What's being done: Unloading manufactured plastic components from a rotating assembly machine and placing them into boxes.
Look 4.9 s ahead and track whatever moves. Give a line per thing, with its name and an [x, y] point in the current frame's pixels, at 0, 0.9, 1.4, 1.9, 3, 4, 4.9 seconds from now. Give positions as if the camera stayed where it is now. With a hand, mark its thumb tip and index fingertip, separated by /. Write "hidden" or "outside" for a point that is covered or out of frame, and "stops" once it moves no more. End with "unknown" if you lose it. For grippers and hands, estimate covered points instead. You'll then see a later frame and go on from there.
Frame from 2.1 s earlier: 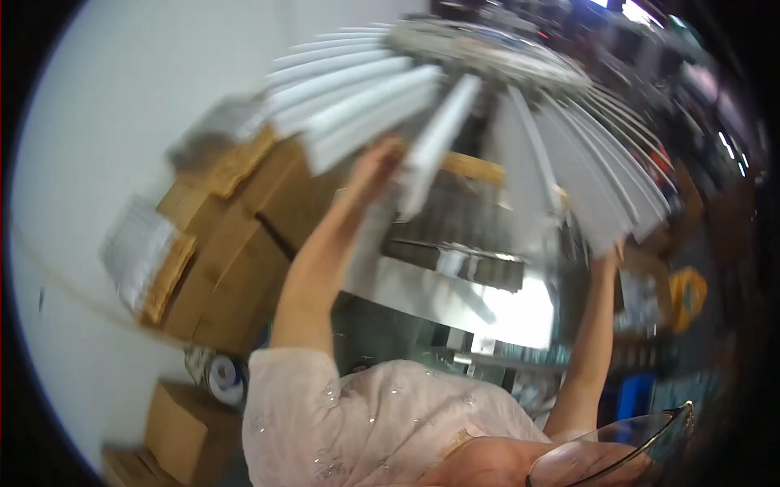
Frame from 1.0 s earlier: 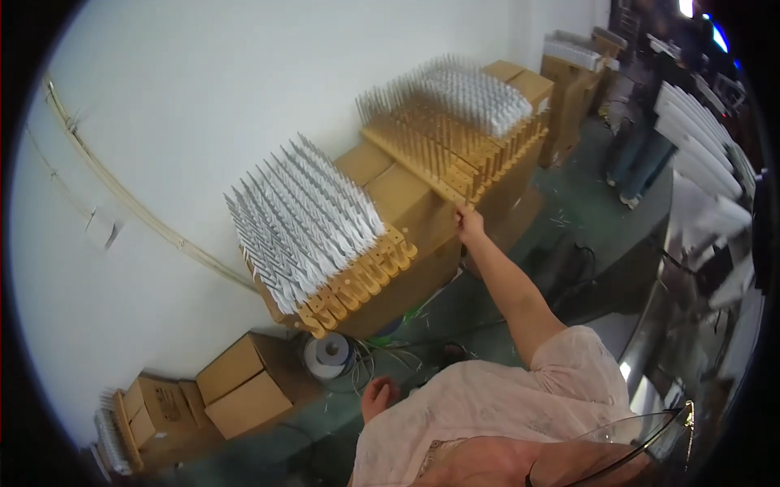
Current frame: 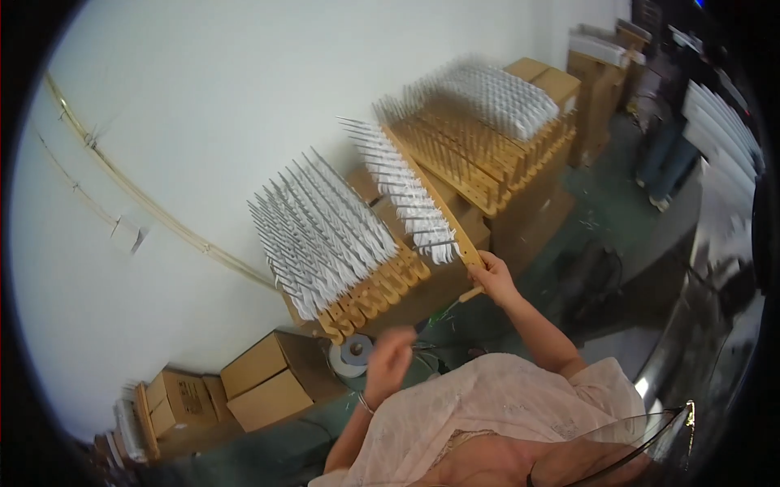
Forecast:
wooden pin rack with white plastic strips: [414, 201] outside hidden hidden [707, 359] stops
metal transfer rod: hidden hidden hidden hidden hidden [658, 475] [651, 443]
left hand: [407, 351]/[409, 332] [454, 265]/[466, 263] [654, 354]/[658, 348] [697, 358]/[701, 350] [655, 401]/[668, 390] [632, 478]/[652, 469] [687, 305]/[690, 304]
right hand: [471, 266]/[468, 260] [617, 481]/[622, 464] unknown

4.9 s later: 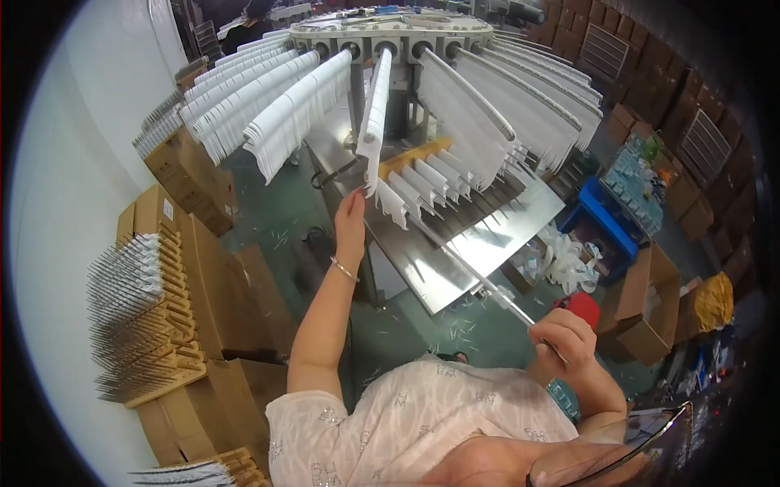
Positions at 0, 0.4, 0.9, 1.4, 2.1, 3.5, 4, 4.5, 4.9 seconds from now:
metal transfer rod: [478, 278] [479, 274] [463, 267] [460, 252] [470, 233] [583, 165] [612, 174] [605, 188] [596, 163]
long row of white plastic strips: [392, 205] [394, 202] [427, 241] [440, 239] [461, 236] [581, 143] [610, 182] [605, 190] [596, 169]
left hand: [359, 194]/[363, 188] [369, 190]/[378, 182] [407, 232]/[414, 243] [387, 194]/[393, 202] [414, 209]/[414, 177] [589, 202]/[594, 206] [566, 140]/[569, 137] [565, 164]/[565, 159] [558, 147]/[558, 142]
right hand: [538, 337]/[539, 325] [543, 341]/[542, 332] [505, 316]/[503, 307] [518, 307]/[516, 300] [527, 300]/[525, 292] [586, 215]/[587, 209] [648, 204]/[646, 200] [645, 195]/[642, 196] [636, 168]/[632, 169]

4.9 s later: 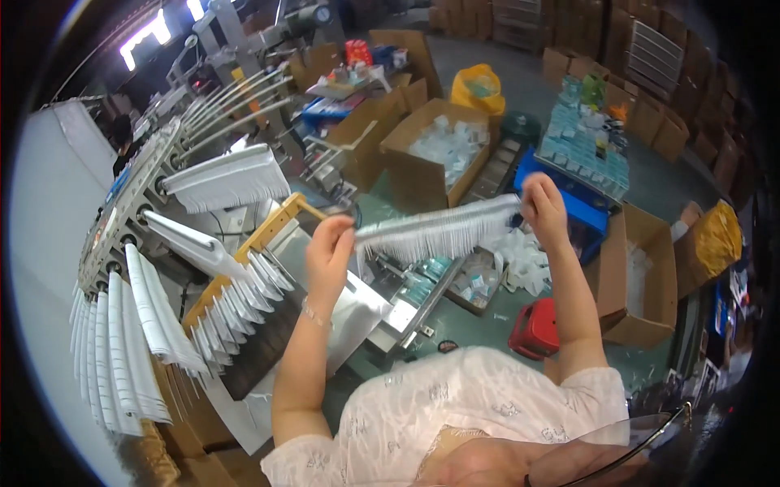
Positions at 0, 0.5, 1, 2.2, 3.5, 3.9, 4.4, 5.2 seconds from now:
metal transfer rod: [436, 219] [441, 167] [433, 157] [276, 112] [263, 119] [261, 118] [262, 118] [387, 92]
long row of white plastic strips: [436, 233] [444, 175] [437, 168] [271, 136] [242, 143] stops
small bunch of white plastic strips: hidden hidden hidden hidden [325, 123] [323, 119] [325, 118] [448, 102]
left hand: [351, 231]/[352, 222] [365, 184]/[366, 178] [366, 171]/[367, 165] [354, 205]/[352, 179] [342, 376]/[317, 355] [341, 368]/[321, 349] [335, 368]/[315, 350] [322, 376]/[313, 366]
right hand: [536, 181]/[527, 185] [520, 124]/[511, 133] [497, 121]/[490, 127] [345, 81]/[334, 85] [345, 73]/[336, 96] [348, 71]/[339, 96] [355, 68]/[342, 91] [490, 66]/[477, 80]

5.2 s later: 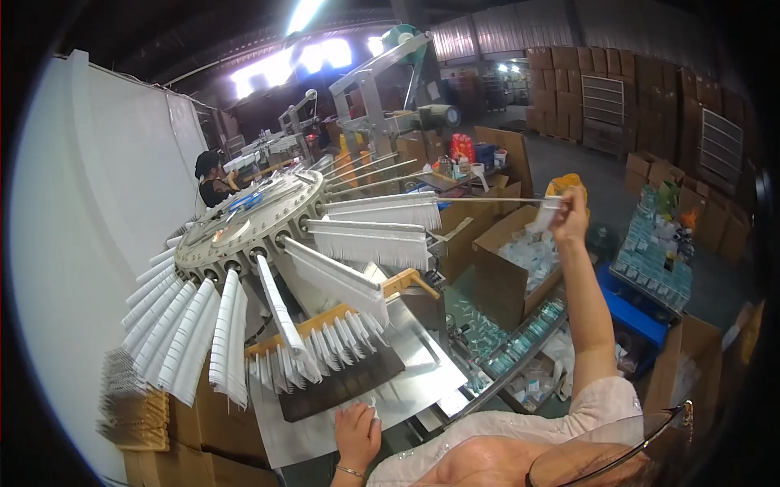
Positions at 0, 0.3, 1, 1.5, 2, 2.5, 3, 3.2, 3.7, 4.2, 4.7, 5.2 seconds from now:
metal transfer rod: [500, 200] [462, 330] [466, 333] [511, 212] [499, 202] [399, 198] [407, 198] [406, 198] [415, 199] [420, 198] [506, 199] [438, 346]
small bunch of white plastic strips: [545, 215] [491, 315] [446, 350] [541, 231] [519, 217] [442, 212] [449, 212] [450, 214] [458, 214] [462, 211] [555, 216] [455, 306]
left hand: [380, 423]/[376, 413] [425, 383]/[424, 363] [433, 359]/[442, 336] [376, 425]/[368, 410] [399, 412]/[390, 396] [398, 410]/[389, 397] [397, 410]/[389, 398] [397, 410]/[389, 399] [398, 410]/[389, 398] [397, 411]/[389, 399] [398, 411]/[391, 399] [400, 389]/[398, 373]
right hand: [580, 186]/[570, 199] [518, 269]/[515, 293] [525, 285]/[518, 306] [592, 210]/[580, 221] [574, 190]/[560, 203] [465, 183]/[455, 199] [477, 180]/[467, 196] [477, 181]/[468, 195] [485, 179]/[475, 193] [491, 179]/[481, 194] [589, 188]/[579, 200] [473, 259]/[464, 290]

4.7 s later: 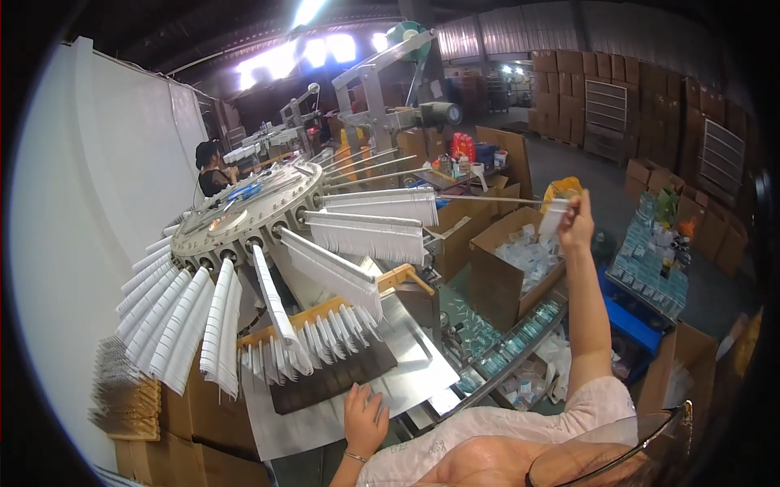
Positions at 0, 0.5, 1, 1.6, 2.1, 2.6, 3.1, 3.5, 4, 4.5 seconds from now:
metal transfer rod: [503, 200] [431, 344] [446, 389] [465, 397] [476, 417] [474, 417] [486, 398] [489, 397] [505, 400] [490, 383]
small bunch of white plastic strips: [552, 218] [449, 304] [402, 430] [429, 419] [432, 427] [447, 424] [459, 411] [461, 405] [474, 407] [457, 410]
left hand: [389, 409]/[382, 396] [392, 387]/[390, 370] [377, 406]/[375, 396] [426, 418]/[430, 424] [430, 420]/[435, 424] [423, 416]/[421, 410] [446, 417]/[455, 394] [464, 409]/[460, 403] [469, 405]/[474, 396] [442, 408]/[446, 396]
right hand: [588, 192]/[577, 204] [469, 258]/[459, 289] [477, 300]/[465, 313] [501, 318]/[487, 330] [538, 369]/[533, 386] [536, 385]/[531, 396] [541, 358]/[534, 374] [541, 360]/[532, 377] [559, 370]/[548, 385] [564, 337]/[520, 348]

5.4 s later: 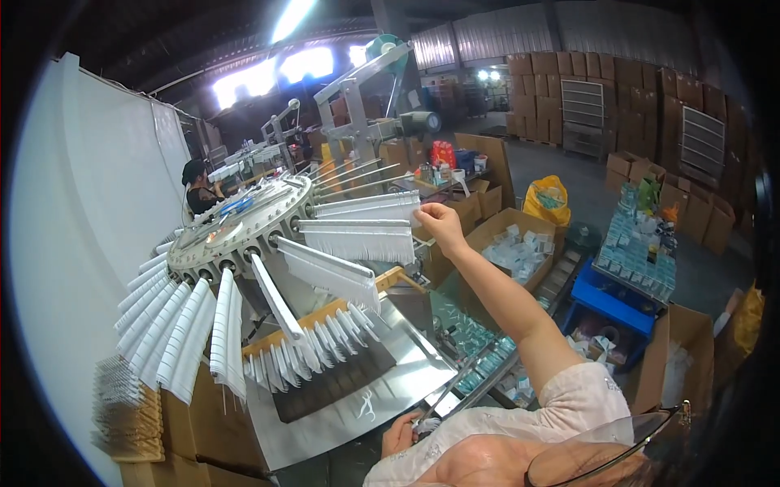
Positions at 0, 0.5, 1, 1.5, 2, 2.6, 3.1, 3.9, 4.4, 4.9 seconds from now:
metal transfer rod: [445, 392] [443, 396] [409, 359] [405, 372] [334, 424] [375, 422] [377, 414] [392, 406] [397, 413] [366, 432]
small bunch of white plastic strips: [427, 426] [427, 424] [384, 403] [360, 433] [336, 461] [366, 458] [369, 450] [377, 441] [380, 450] [343, 446]
loose white plastic strip: [366, 405] [366, 405] [366, 405] [366, 405] [385, 386] [409, 361] [415, 349] [429, 356] [422, 374] hidden
left hand: [409, 423]/[417, 415] [411, 421]/[419, 415] [382, 410]/[379, 389] [381, 418]/[373, 395] [326, 475]/[303, 457] [354, 470]/[337, 449] [356, 461]/[340, 440] [363, 453]/[346, 432] [363, 459]/[348, 436] [326, 451]/[323, 427]
right hand: [417, 212]/[418, 213] [423, 216]/[422, 218] [432, 294]/[426, 288] [434, 336]/[419, 313] [387, 426]/[365, 411] [412, 348]/[411, 351] [427, 333]/[425, 335] [435, 355]/[420, 337] [432, 367]/[403, 370] [391, 440]/[374, 395]

